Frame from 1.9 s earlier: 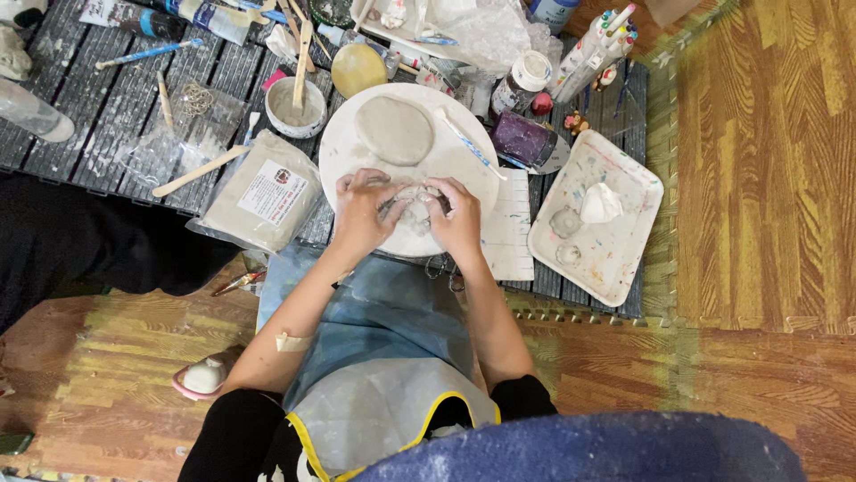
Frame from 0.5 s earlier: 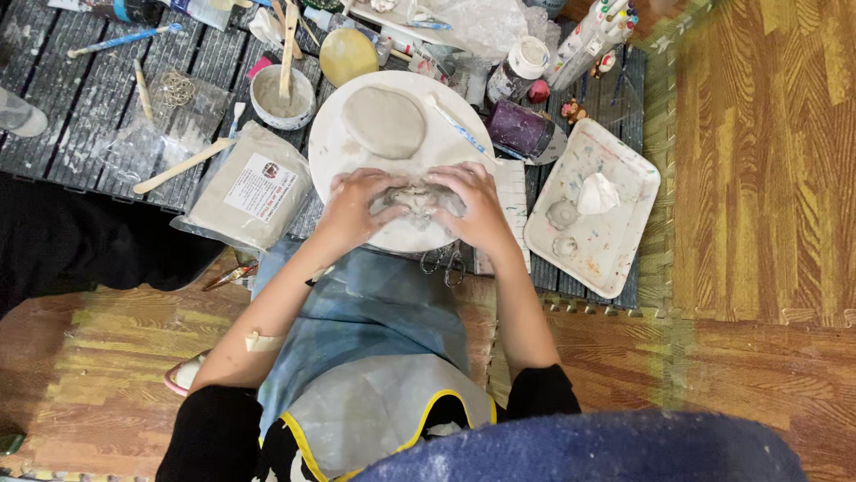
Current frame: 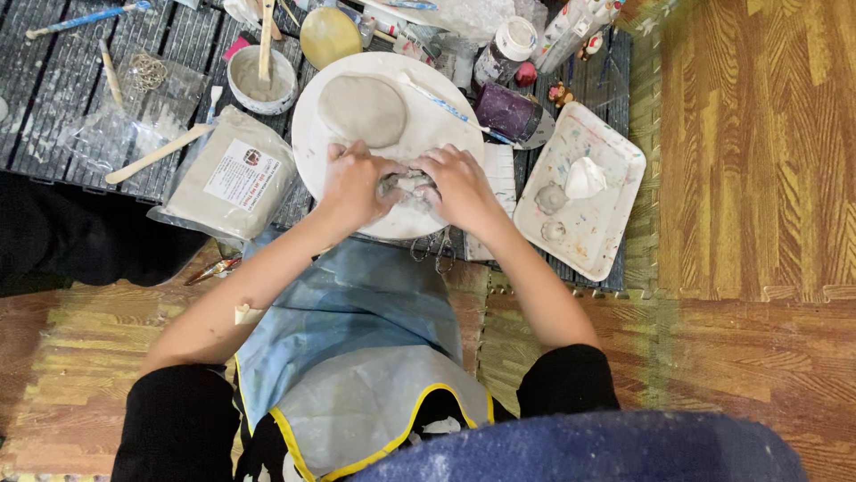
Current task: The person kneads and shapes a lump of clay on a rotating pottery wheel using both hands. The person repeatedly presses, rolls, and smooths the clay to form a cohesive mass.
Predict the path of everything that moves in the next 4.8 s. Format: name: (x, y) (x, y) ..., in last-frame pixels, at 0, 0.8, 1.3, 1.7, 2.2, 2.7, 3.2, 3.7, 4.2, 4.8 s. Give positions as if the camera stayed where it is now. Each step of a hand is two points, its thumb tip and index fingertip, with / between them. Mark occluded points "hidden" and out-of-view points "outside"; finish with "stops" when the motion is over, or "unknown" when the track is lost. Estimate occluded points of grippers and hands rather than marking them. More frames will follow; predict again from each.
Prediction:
rough gray clay lump: (411, 185) (401, 180) (381, 189) (416, 191) (421, 179) (419, 178) (416, 179) (415, 186) (443, 179) (439, 169)
left hand: (401, 198)/(402, 174) (377, 177)/(376, 142) (339, 147)/(336, 126) (346, 150)/(339, 127) (398, 173)/(387, 142) (419, 203)/(409, 160) (412, 196)/(407, 168) (410, 191)/(413, 168) (419, 210)/(425, 184) (428, 188)/(435, 155)
right hand: (426, 195)/(414, 166) (423, 178)/(419, 151) (366, 193)/(371, 183) (407, 198)/(424, 184) (443, 175)/(437, 147) (436, 197)/(422, 156) (436, 188)/(426, 162) (442, 195)/(430, 158) (455, 183)/(447, 149) (445, 179)/(448, 155)

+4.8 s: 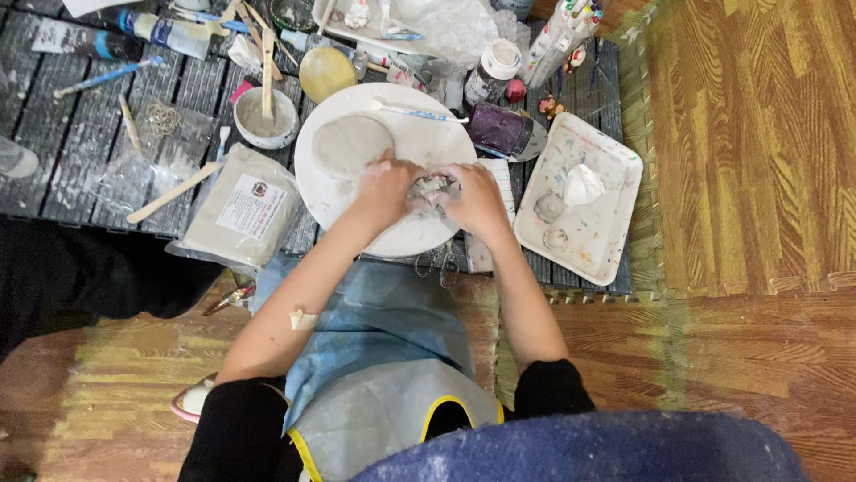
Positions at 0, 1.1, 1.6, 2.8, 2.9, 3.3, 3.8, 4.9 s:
rough gray clay lump: (429, 190) (388, 207) (387, 201) (390, 209) (384, 206) (389, 208) stops
left hand: (420, 208)/(425, 177) (392, 232)/(383, 183) (381, 211)/(376, 186) (401, 216)/(397, 185) (397, 213)/(391, 188) (387, 220)/(386, 194) (392, 232)/(387, 210) (359, 213)/(355, 189)
right hand: (435, 198)/(437, 176) (406, 214)/(401, 181) (414, 200)/(398, 181) (422, 184)/(421, 139) (420, 185)/(419, 140) (415, 209)/(417, 180) (454, 191)/(461, 166) (428, 214)/(429, 177)

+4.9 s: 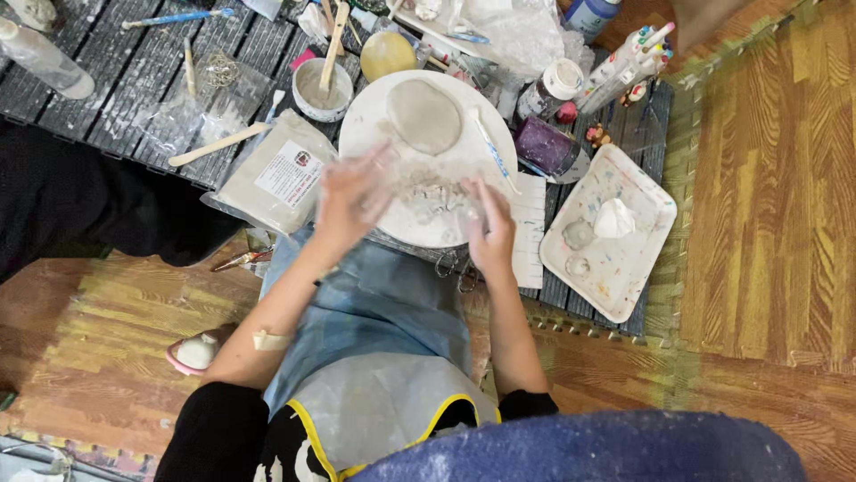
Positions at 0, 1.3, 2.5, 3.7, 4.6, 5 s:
left hand: (401, 199)/(401, 175) (432, 217)/(438, 187) (439, 207)/(437, 164) (424, 209)/(422, 177) (431, 204)/(433, 182) (436, 204)/(435, 183)
right hand: (466, 212)/(475, 176) (467, 204)/(454, 178) (471, 196)/(476, 163) (444, 205)/(449, 170) (443, 205)/(446, 182) (450, 204)/(452, 178)

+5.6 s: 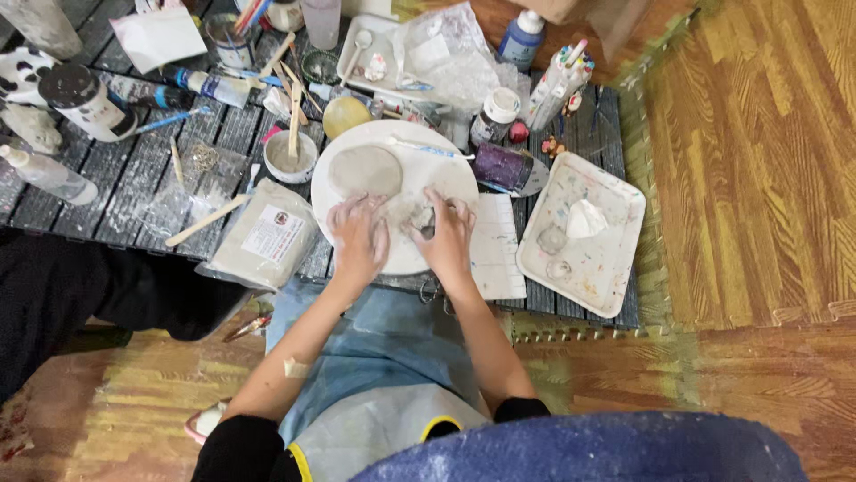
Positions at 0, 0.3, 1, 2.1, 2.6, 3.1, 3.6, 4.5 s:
left hand: (381, 225)/(380, 199) (381, 224)/(379, 198) (411, 247)/(405, 208) (409, 239)/(404, 200) (402, 238)/(404, 202) (402, 238)/(409, 211) (407, 234)/(396, 192) (396, 238)/(388, 200)
right hand: (405, 231)/(426, 194) (411, 233)/(418, 212) (422, 235)/(416, 213) (431, 221)/(433, 193) (416, 241)/(416, 207) (422, 235)/(421, 212) (421, 233)/(431, 207) (460, 220)/(462, 192)

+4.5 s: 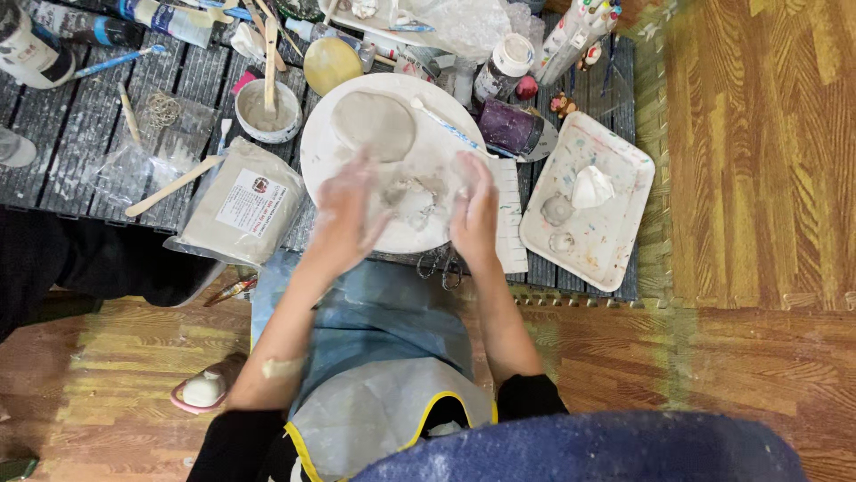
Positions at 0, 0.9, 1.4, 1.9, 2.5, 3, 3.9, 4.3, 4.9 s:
rough gray clay lump: (411, 202) (359, 197) (367, 201) (400, 199) (435, 190) (441, 194) (395, 196) (387, 205) (374, 210)
left hand: (389, 215)/(379, 171) (311, 211)/(304, 179) (310, 201)/(298, 173) (359, 198)/(360, 174) (440, 195)/(436, 177) (444, 209)/(440, 177) (366, 209)/(356, 182) (353, 206)/(340, 182) (359, 219)/(334, 181)
right hand: (461, 191)/(464, 160) (353, 194)/(349, 163) (349, 184)/(358, 175) (446, 175)/(445, 138) (487, 173)/(480, 162) (472, 177)/(467, 169) (383, 190)/(401, 180) (380, 224)/(377, 178) (354, 218)/(372, 197)

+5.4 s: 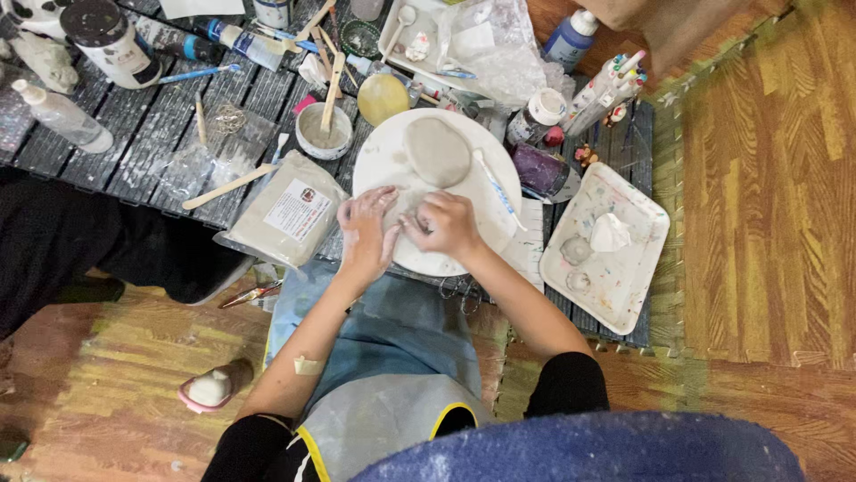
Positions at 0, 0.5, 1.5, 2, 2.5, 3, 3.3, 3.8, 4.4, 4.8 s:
rough gray clay lump: (420, 221) (517, 189) (482, 228) (363, 215) (392, 234) (419, 245) (377, 248) (377, 224) (405, 245) (368, 223)
left hand: (400, 226)/(394, 193) (406, 242)/(408, 211) (408, 246)/(412, 229) (349, 212)/(359, 199) (410, 248)/(388, 217) (425, 270)/(426, 242) (398, 256)/(397, 238) (391, 236)/(373, 208) (413, 263)/(403, 222) (389, 232)/(363, 198)
right hand: (405, 216)/(426, 224) (549, 189)/(535, 180) (521, 211)/(498, 206) (451, 229)/(443, 202) (465, 209)/(445, 195) (435, 203)/(454, 214) (445, 205)/(458, 206) (434, 223)/(423, 205) (444, 222)/(439, 202) (504, 206)/(475, 199)

